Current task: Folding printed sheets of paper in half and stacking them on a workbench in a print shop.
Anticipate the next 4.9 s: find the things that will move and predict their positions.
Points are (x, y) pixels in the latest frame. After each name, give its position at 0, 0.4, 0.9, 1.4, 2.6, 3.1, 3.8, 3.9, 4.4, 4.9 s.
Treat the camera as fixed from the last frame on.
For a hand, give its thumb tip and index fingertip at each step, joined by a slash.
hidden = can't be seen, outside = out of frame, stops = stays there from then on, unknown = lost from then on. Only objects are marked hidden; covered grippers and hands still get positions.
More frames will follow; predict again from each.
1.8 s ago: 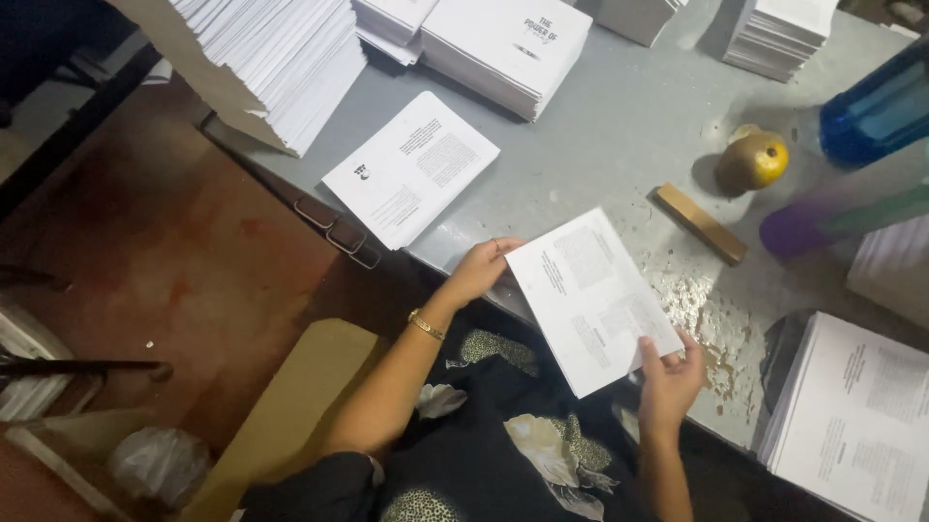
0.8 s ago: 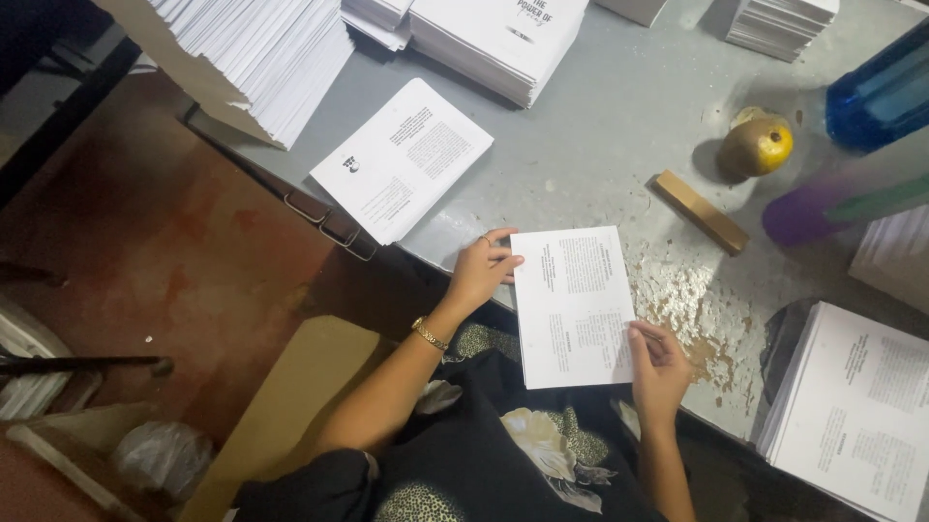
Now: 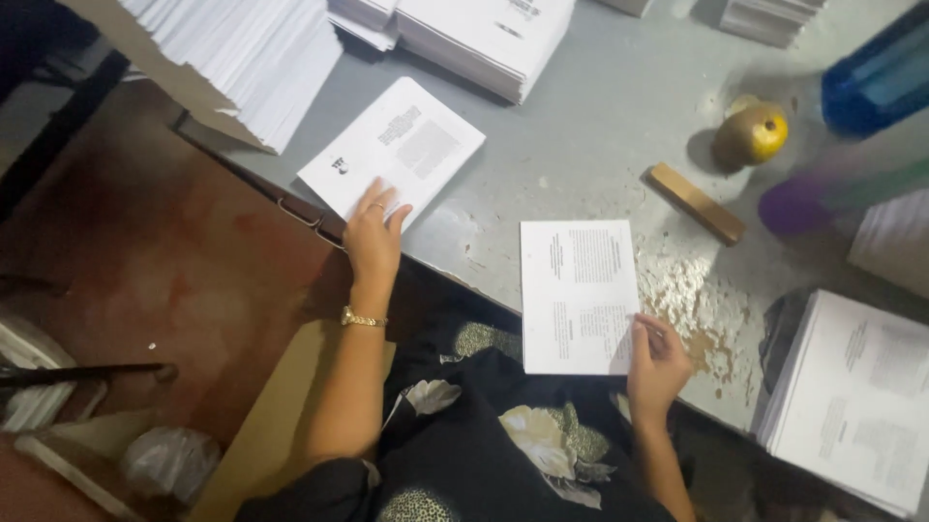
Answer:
folded printed sheet: (579, 297) (578, 294) (577, 296) (582, 297) (588, 297) (589, 298) (611, 300) (628, 301) stops
folded printed sheet: (392, 154) (391, 149) (400, 137) (507, 252) (515, 251) (512, 252) (515, 240) (516, 241) (515, 240) (398, 112)
left hand: (407, 205)/(391, 190) (408, 201)/(401, 171) (388, 176)/(390, 166) (479, 240)/(476, 233) (483, 237)/(473, 233) (480, 237)/(474, 234) (469, 244)/(469, 217) (468, 244)/(469, 216) (472, 255)/(470, 220) (378, 196)/(381, 173)
right hand: (637, 326)/(638, 317) (634, 324)/(637, 314) (634, 326)/(636, 316) (634, 324)/(637, 315) (635, 324)/(636, 314) (651, 327)/(653, 309) (664, 333)/(697, 312) (683, 339)/(713, 321) (686, 340)/(695, 329) (680, 340)/(685, 326)

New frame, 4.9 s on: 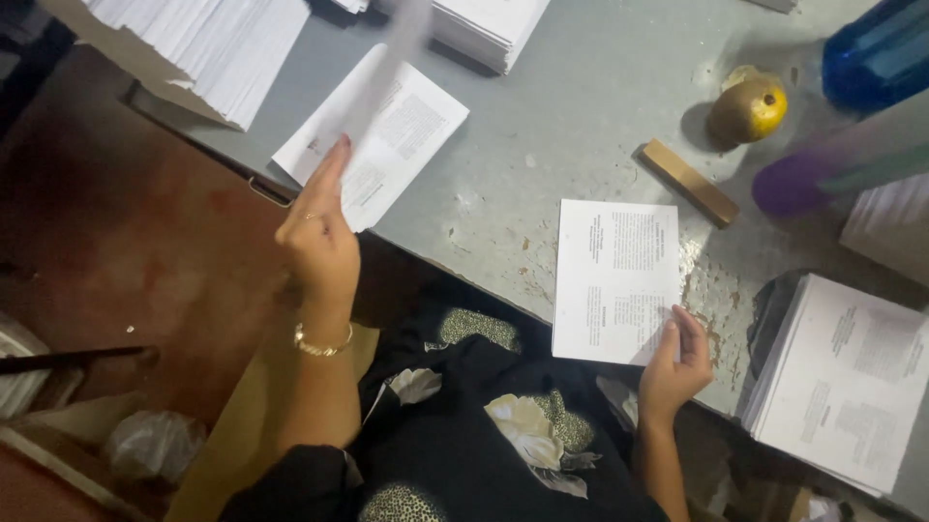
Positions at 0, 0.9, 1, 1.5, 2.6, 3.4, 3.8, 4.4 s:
folded printed sheet: (617, 281) (612, 280) (611, 283) (612, 278) (564, 284) (577, 276) (560, 289) (560, 304)
folded printed sheet: (370, 90) (374, 138) stops
left hand: (352, 184)/(354, 158) (531, 281)/(534, 277) (551, 301)/(554, 275) (561, 319)/(569, 274) (568, 250)/(583, 241) (583, 297)/(586, 266) (509, 314)/(503, 302) (520, 302)/(512, 290)
right hand: (671, 326)/(676, 312) (663, 325)/(690, 308) (662, 327)/(703, 310) (650, 322)/(681, 306) (573, 362)/(595, 333) (606, 336)/(595, 309) (607, 339)/(612, 308) (598, 349)/(589, 324)

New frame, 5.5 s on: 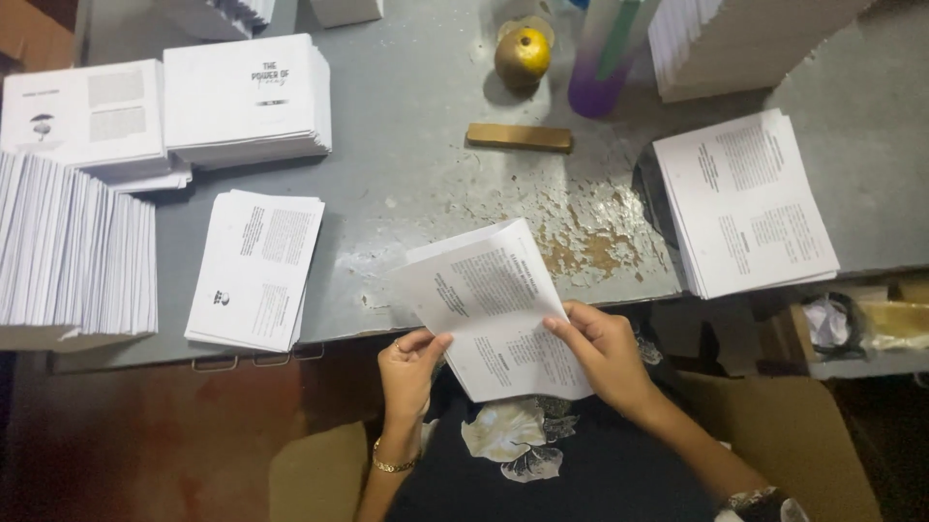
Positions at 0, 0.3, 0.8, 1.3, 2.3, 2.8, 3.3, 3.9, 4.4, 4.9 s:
folded printed sheet: (493, 312) (491, 323) (484, 327) (479, 261) (482, 289) (479, 302) (470, 254) (463, 243) (461, 237) (459, 235)
left hand: (447, 336)/(436, 331) (442, 339)/(437, 341) (438, 342)/(434, 341) (439, 283)/(420, 275) (447, 290)/(439, 286) (443, 296)/(439, 288) (431, 271)/(413, 263) (420, 261)/(385, 234) (477, 269)/(501, 250) (487, 272)/(502, 256)
right hand: (544, 321)/(535, 319) (553, 342)/(553, 336) (552, 346)/(553, 340) (539, 250)/(543, 241) (538, 312)/(541, 297) (541, 325)/(543, 313) (519, 240)/(524, 234) (513, 232)/(521, 224) (509, 228)/(518, 221) (517, 200)/(524, 190)

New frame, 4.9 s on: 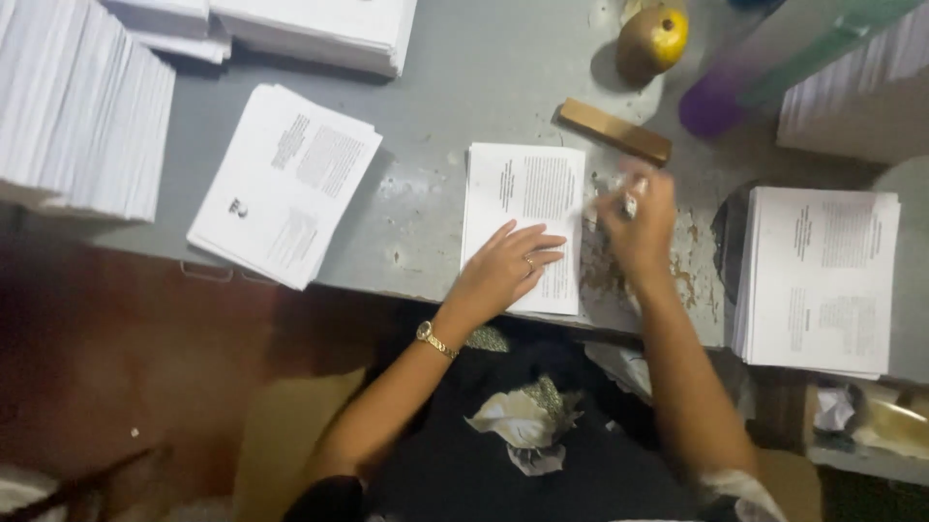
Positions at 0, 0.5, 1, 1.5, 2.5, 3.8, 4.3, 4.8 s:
folded printed sheet: (523, 225) (523, 231) (530, 235) (533, 234) (540, 248) (545, 251) (805, 302) (779, 251)
brown wooden folding block: (614, 130) (589, 219) (598, 273) (591, 295) (631, 146) stops
left hand: (541, 274)/(562, 262) (541, 275)/(527, 204) (540, 276)/(527, 203) (539, 277)/(524, 203) (553, 293)/(547, 218) (512, 253)/(526, 221) (476, 223)/(486, 212) (330, 240)/(291, 222)
right hand: (592, 204)/(605, 197) (597, 231)/(586, 201) (604, 287)/(586, 259) (594, 309)/(574, 284) (614, 142)/(608, 123) (503, 338)/(527, 260) (837, 391)/(838, 359) (798, 297)/(769, 279)

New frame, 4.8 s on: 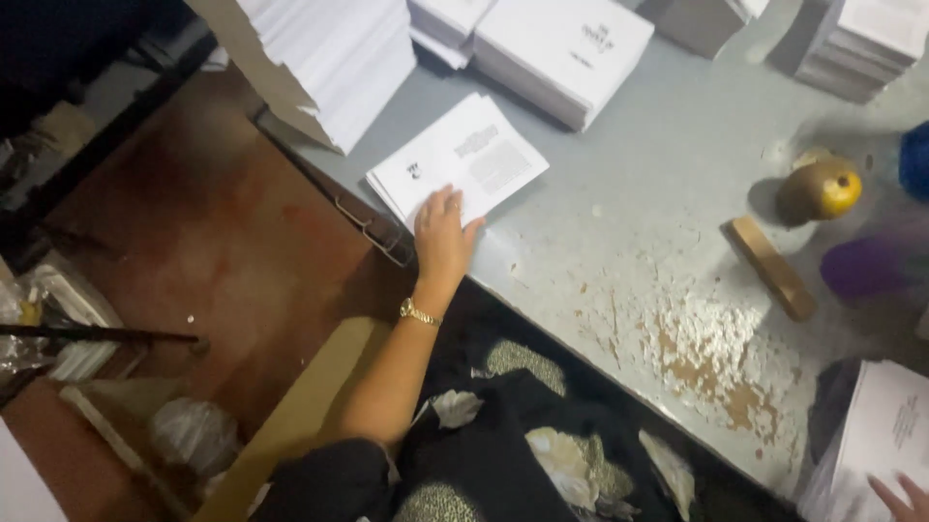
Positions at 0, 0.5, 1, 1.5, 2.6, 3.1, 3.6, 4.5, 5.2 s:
folded printed sheet: (888, 442) outside stops
folded printed sheet: (459, 165) (591, 274) (628, 313) (620, 342) (675, 350) (648, 331) (638, 329) stops
folded printed sheet: hidden (464, 170) (464, 170) (464, 170) (464, 170) (464, 170) (465, 166) (443, 186) (466, 168)
small stack of printed sheets: (456, 168) (456, 168) (456, 168) (456, 168) (456, 168) (456, 168) (459, 170) (439, 188) (464, 171)
left hand: (479, 220)/(458, 192) (516, 252)/(518, 252) (572, 315)/(562, 282) (551, 332)/(547, 325) (554, 295)/(560, 271) (512, 270)/(512, 249) (475, 198)/(487, 178) (413, 232)/(404, 235) (402, 199)/(398, 170)
right hand: (889, 504)/(862, 468) (689, 369)/(737, 336) (633, 358)/(659, 336) (642, 381)/(648, 378) (770, 418)/(778, 410) (690, 389)/(695, 379) (684, 382)/(691, 372) stops

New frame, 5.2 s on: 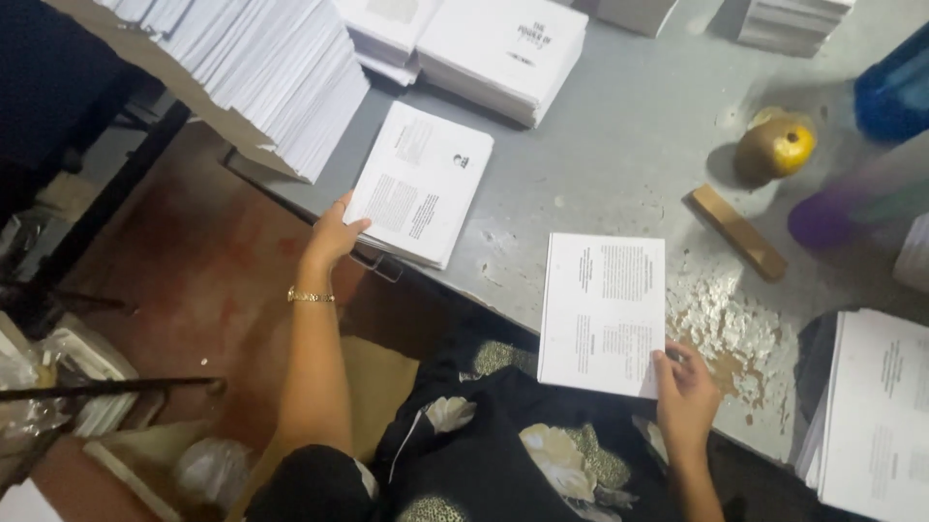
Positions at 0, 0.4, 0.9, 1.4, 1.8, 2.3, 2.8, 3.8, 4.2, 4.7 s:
folded printed sheet: (602, 315) (603, 315) (607, 314) (605, 316) (605, 316) (604, 318) (601, 312) (654, 284) stops
folded printed sheet: (420, 183) (418, 168) (421, 170) (517, 252) (516, 242) (411, 175) (415, 167) (425, 166) (378, 165) (345, 176)
small stack of printed sheets: (420, 186) (418, 171) (419, 175) (419, 175) (419, 175) (419, 175) (418, 174) (430, 169) (408, 165) (393, 191)
left hand: (365, 221)/(359, 194) (397, 197)/(356, 173) (402, 203)/(354, 176) (511, 317)/(534, 304) (495, 294)/(513, 286) (352, 202)/(326, 177) (354, 209)/(332, 183) (400, 194)/(364, 169) (362, 166)/(371, 175) (273, 153)/(335, 172)
right hand: (658, 358)/(660, 346) (658, 357)/(661, 346) (662, 358)/(665, 345) (654, 357)/(664, 346) (657, 357)/(666, 346) (659, 358)/(666, 348) (656, 354)/(664, 344) (473, 260)/(467, 235) (377, 236)/(389, 198) (429, 184)/(433, 194)

